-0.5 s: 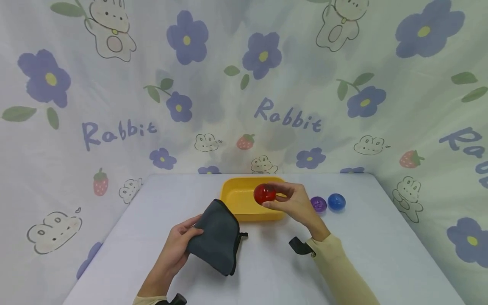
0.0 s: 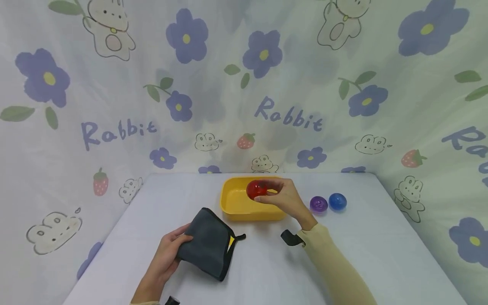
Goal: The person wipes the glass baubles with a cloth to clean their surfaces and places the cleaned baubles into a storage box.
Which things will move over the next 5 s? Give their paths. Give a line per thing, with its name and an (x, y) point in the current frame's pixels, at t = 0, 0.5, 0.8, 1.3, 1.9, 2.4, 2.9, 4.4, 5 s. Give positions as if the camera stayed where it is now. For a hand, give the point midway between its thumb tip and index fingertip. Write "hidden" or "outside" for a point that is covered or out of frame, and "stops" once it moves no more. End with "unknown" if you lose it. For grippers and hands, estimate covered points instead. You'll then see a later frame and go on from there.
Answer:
red glass bauble: (257, 191) (249, 190) (243, 192) (239, 198) (237, 203) (235, 205) stops
right hand: (248, 191) (240, 189) (234, 192) (230, 197) (228, 204) (226, 202) (253, 187) (334, 198) (331, 202)

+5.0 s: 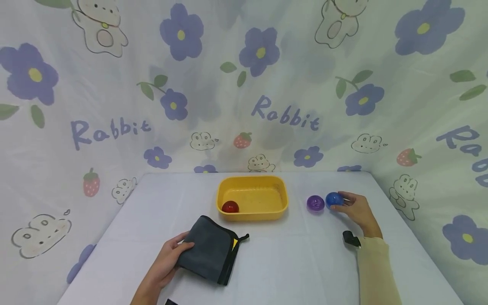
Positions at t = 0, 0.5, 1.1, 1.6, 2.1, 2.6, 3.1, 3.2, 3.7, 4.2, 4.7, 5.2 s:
dark gray cloth: (209, 250) (209, 249) (208, 247) (211, 226) (226, 209) (250, 206) (253, 202) (252, 203) (251, 204) (248, 213) stops
blue glass bauble: (335, 201) (334, 197) (320, 186) (302, 188) (282, 196) (267, 202) (265, 204) (265, 206) stops
left hand: (183, 239) (184, 238) (184, 234) (190, 214) (209, 195) (238, 193) (247, 204) (247, 204) (245, 206) (243, 203) stops
right hand: (328, 201) (329, 197) (317, 186) (296, 188) (277, 196) (260, 203) (257, 205) (256, 205) stops

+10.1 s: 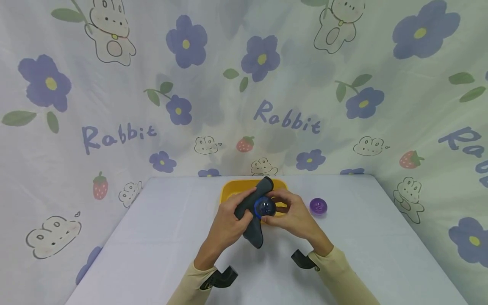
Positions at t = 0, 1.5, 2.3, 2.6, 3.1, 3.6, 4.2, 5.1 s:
dark gray cloth: (251, 212) (257, 219) (252, 216) (252, 216) (253, 220) (256, 221) (257, 220) (252, 216)
blue glass bauble: (265, 208) (269, 198) (265, 204) (265, 206) (261, 208) (263, 203) (269, 197) (266, 204)
right hand: (255, 209) (260, 199) (257, 205) (256, 207) (253, 209) (256, 204) (261, 197) (256, 206)

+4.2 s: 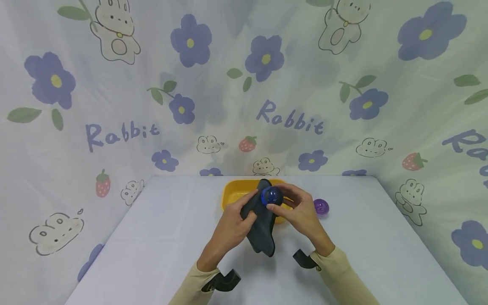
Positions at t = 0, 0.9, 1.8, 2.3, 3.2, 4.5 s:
blue glass bauble: (272, 197) (269, 204) (267, 205) (271, 201) (270, 205) (265, 212)
right hand: (264, 197) (259, 206) (259, 207) (261, 203) (260, 206) (257, 215)

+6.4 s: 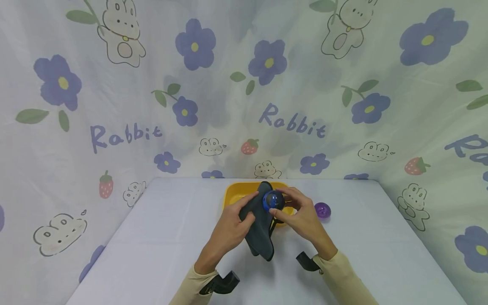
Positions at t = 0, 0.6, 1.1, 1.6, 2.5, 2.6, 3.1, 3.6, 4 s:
blue glass bauble: (274, 202) (272, 207) (267, 213) (267, 210) (275, 201) (275, 202) (272, 209) (266, 216) (265, 218)
right hand: (265, 202) (262, 209) (258, 215) (259, 212) (267, 201) (267, 202) (262, 211) (257, 218) (255, 221)

